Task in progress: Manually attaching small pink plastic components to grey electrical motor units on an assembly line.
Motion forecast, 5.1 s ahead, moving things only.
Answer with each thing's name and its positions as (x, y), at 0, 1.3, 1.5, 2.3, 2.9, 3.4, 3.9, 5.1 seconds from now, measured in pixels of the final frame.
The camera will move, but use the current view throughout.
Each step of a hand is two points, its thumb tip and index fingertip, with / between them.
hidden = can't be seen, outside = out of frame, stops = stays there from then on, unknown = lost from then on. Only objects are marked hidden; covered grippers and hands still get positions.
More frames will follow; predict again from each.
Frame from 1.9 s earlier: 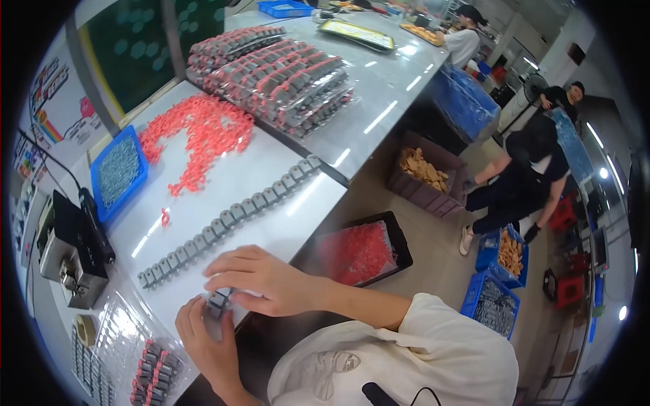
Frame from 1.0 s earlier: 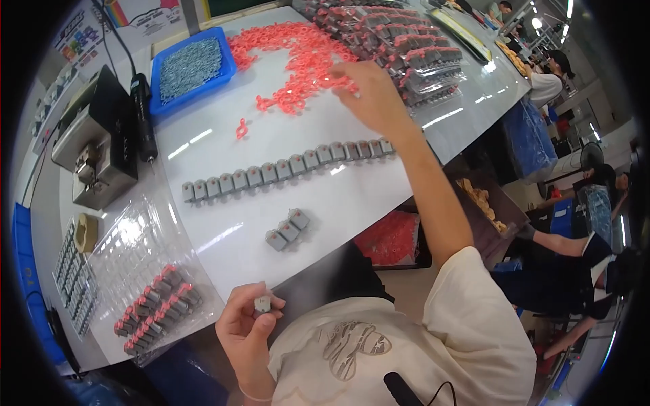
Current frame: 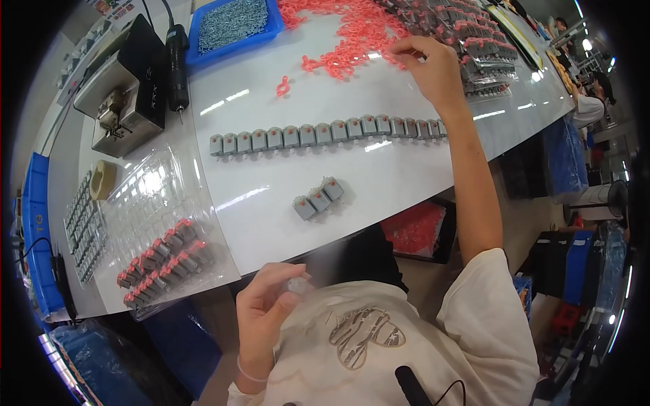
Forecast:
grey motor: (298, 286) (294, 276) (294, 282) (294, 287) (300, 297) (305, 316) hidden (116, 286)
pink plastic clip: hidden (304, 275) (304, 279) (301, 282) (303, 292) (311, 320) (198, 287) (116, 280)
left hand: (300, 296)/(300, 270) (295, 287)/(287, 260) (295, 292)/(291, 265) (294, 299)/(288, 272) (310, 306)/(292, 283) (317, 316)/(269, 318) (205, 295)/(190, 279) (118, 290)/(114, 282)
right hand: (402, 55)/(396, 47) (323, 275)/(310, 267) (325, 274)/(309, 272) (310, 291)/(296, 278) (312, 302)/(302, 283) (324, 317)/(317, 313) (344, 267)/(339, 251) (349, 217)/(334, 208)

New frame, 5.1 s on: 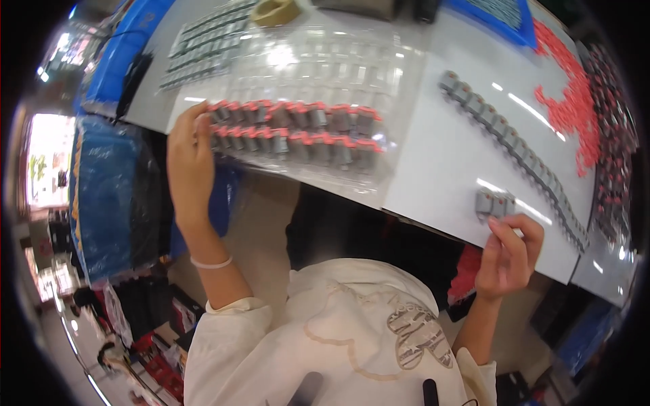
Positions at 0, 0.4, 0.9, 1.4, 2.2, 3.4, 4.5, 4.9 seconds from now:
grey motor: (483, 202) (483, 202) (466, 204) (432, 239) (472, 257) (445, 237) (410, 245) (379, 267)
pink plastic clip: hidden hidden hidden hidden hidden hidden (426, 257) (393, 271)
left hand: (206, 116)/(206, 106) (456, 226)/(460, 173) (457, 222)/(473, 191) (436, 264)/(449, 229) (470, 274)/(486, 253) (447, 253)/(460, 229) (410, 269)/(413, 235) (392, 284)/(387, 250)
right hand: (499, 236)/(500, 220) (495, 238)/(500, 206) (488, 242)/(482, 209) (548, 178)/(548, 149) (565, 100)/(569, 106) (573, 103)/(570, 107) (430, 258)/(440, 254) (394, 283)/(409, 264)

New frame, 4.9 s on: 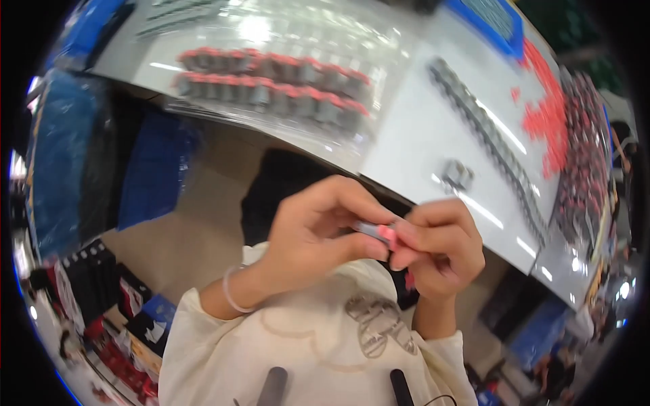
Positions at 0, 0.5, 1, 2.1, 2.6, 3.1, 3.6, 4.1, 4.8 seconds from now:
grey motor: (372, 232) (386, 247) (383, 246) (381, 68) stops
grey motor: (453, 173) (453, 173) (453, 173) (453, 173) (453, 173) (453, 173) (454, 175) (449, 141) (467, 144)
grey motor: (464, 179) (464, 179) (464, 179) (464, 179) (464, 179) (464, 179) (464, 181) (457, 145) (471, 161)
pink plastic clip: (388, 236) (397, 247) (394, 246) (384, 58) stops
pink plastic clip: hidden hidden hidden hidden hidden (515, 107) (520, 109) (516, 110) (491, 170)
left hand: (383, 253)/(380, 215) (385, 272)/(387, 234) (390, 264)/(387, 237) (370, 136)/(367, 80) (456, 207)/(459, 170) (443, 198)/(441, 167) (455, 192)/(453, 163) (455, 159)/(454, 132) (461, 160)/(461, 127)
right hand: (384, 252)/(403, 232) (385, 283)/(403, 247) (386, 267)/(406, 246) (446, 87)/(442, 62) (549, 141)/(548, 132) (515, 111)/(517, 107) (518, 117)/(518, 110) (518, 114)/(520, 109) (493, 163)/(494, 158)

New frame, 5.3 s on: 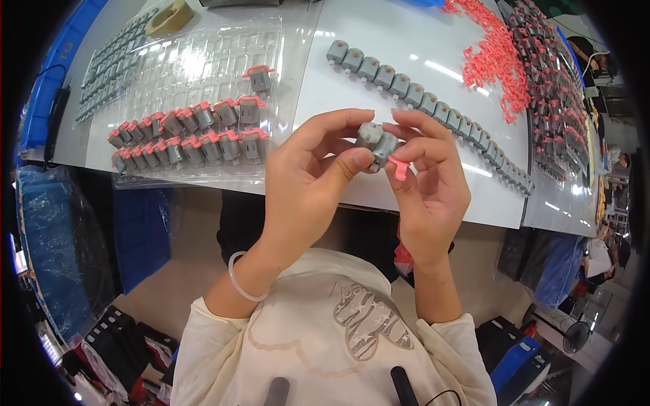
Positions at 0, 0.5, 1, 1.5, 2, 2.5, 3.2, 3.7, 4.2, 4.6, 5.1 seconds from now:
grey motor: (370, 135) (351, 129) (357, 197) (356, 214) (363, 228) (366, 246) (218, 83) (240, 83) stops
grey motor: (385, 148) (382, 155) (388, 153) (388, 153) (388, 153) (388, 153) (388, 153) (388, 153) (359, 181) (331, 190) (356, 205)
pink plastic clip: (399, 167) (383, 162) (376, 196) (369, 211) (374, 229) (387, 249) (221, 76) (243, 76) stops
left hand: (370, 157)/(368, 118) (351, 149)/(351, 111) (358, 210)/(362, 172) (361, 225)/(362, 179) (364, 240)/(368, 200) (368, 250)/(375, 223) (228, 82)/(228, 65) (236, 83)/(235, 72) (374, 199)/(369, 170) (351, 209)/(350, 174) (363, 218)/(364, 181)
right hand: (388, 167)/(401, 152) (395, 160)/(395, 154) (395, 190)/(393, 178) (376, 229)/(383, 206) (373, 259)/(382, 222) (386, 273)/(389, 249) (413, 188)/(411, 176) (414, 168)/(413, 147) (394, 188)/(390, 178) (508, 107)/(511, 100) (504, 96)/(510, 101)

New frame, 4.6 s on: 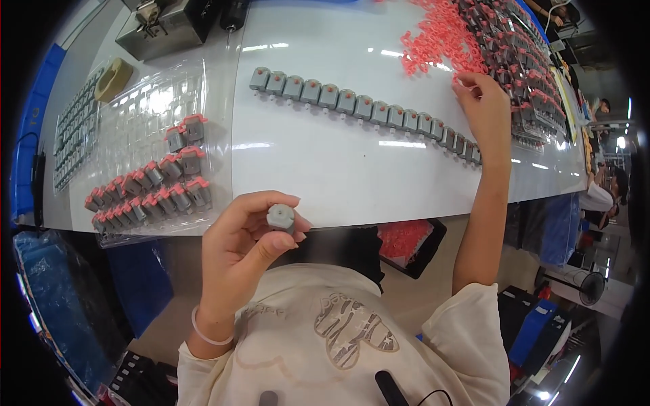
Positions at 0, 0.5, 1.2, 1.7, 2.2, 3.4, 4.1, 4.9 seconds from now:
grey motor: (280, 218) (305, 229) (304, 240) (312, 241) (313, 257) (137, 146) (156, 145) hidden
grey motor: (260, 79) (260, 79) (260, 79) (260, 79) (260, 79) (260, 79) (260, 79) (269, 100)
pink plastic clip: hidden hidden hidden (287, 244) (291, 259) (126, 147) (152, 139) hidden
left hand: (293, 239)/(289, 203) (304, 246)/(304, 207) (308, 256)/(311, 220) (314, 256)/(307, 219) (317, 276)/(314, 239) (141, 143)/(133, 123) (157, 142)/(160, 132) (278, 121)/(264, 91)
right hand: (463, 85)/(465, 77) (457, 74)/(465, 78) (453, 84)/(457, 80) (339, 228)/(320, 231) (314, 266)/(320, 250) (369, 187)/(372, 173) (358, 187)/(352, 179) (434, 159)/(433, 149)

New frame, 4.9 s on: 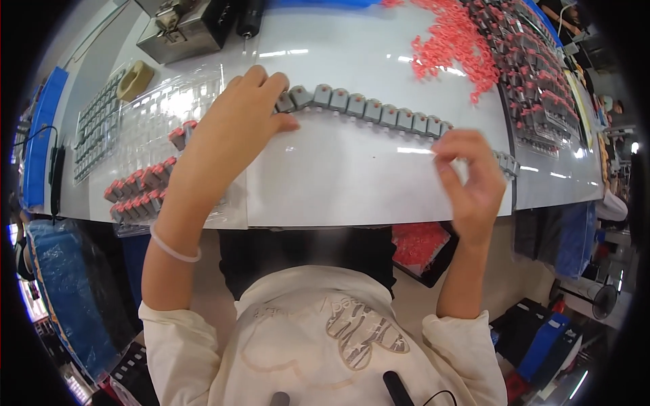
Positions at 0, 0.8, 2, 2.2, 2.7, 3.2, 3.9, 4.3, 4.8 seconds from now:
grey motor: (283, 101) (254, 107) (263, 112) (253, 112) (289, 211) (298, 239) (315, 255) (320, 267) (326, 272)
pink plastic clip: hidden hidden hidden hidden (326, 200) (306, 245) (321, 259) (337, 273) (343, 268)
left hand: (291, 122)/(278, 94) (260, 131)/(274, 97) (268, 130)/(274, 95) (254, 127)/(265, 92) (295, 238)/(289, 179) (314, 257)/(300, 215) (321, 280)/(325, 235) (320, 296)/(327, 247) (336, 295)/(320, 250)
right hand: (443, 159)/(441, 149) (471, 96)/(472, 91) (327, 135)/(300, 115) (340, 134)/(306, 119) (350, 199)/(336, 182) (316, 263)/(318, 231) (337, 262)/(335, 248) (342, 285)/(347, 272) (338, 281)/(347, 266)

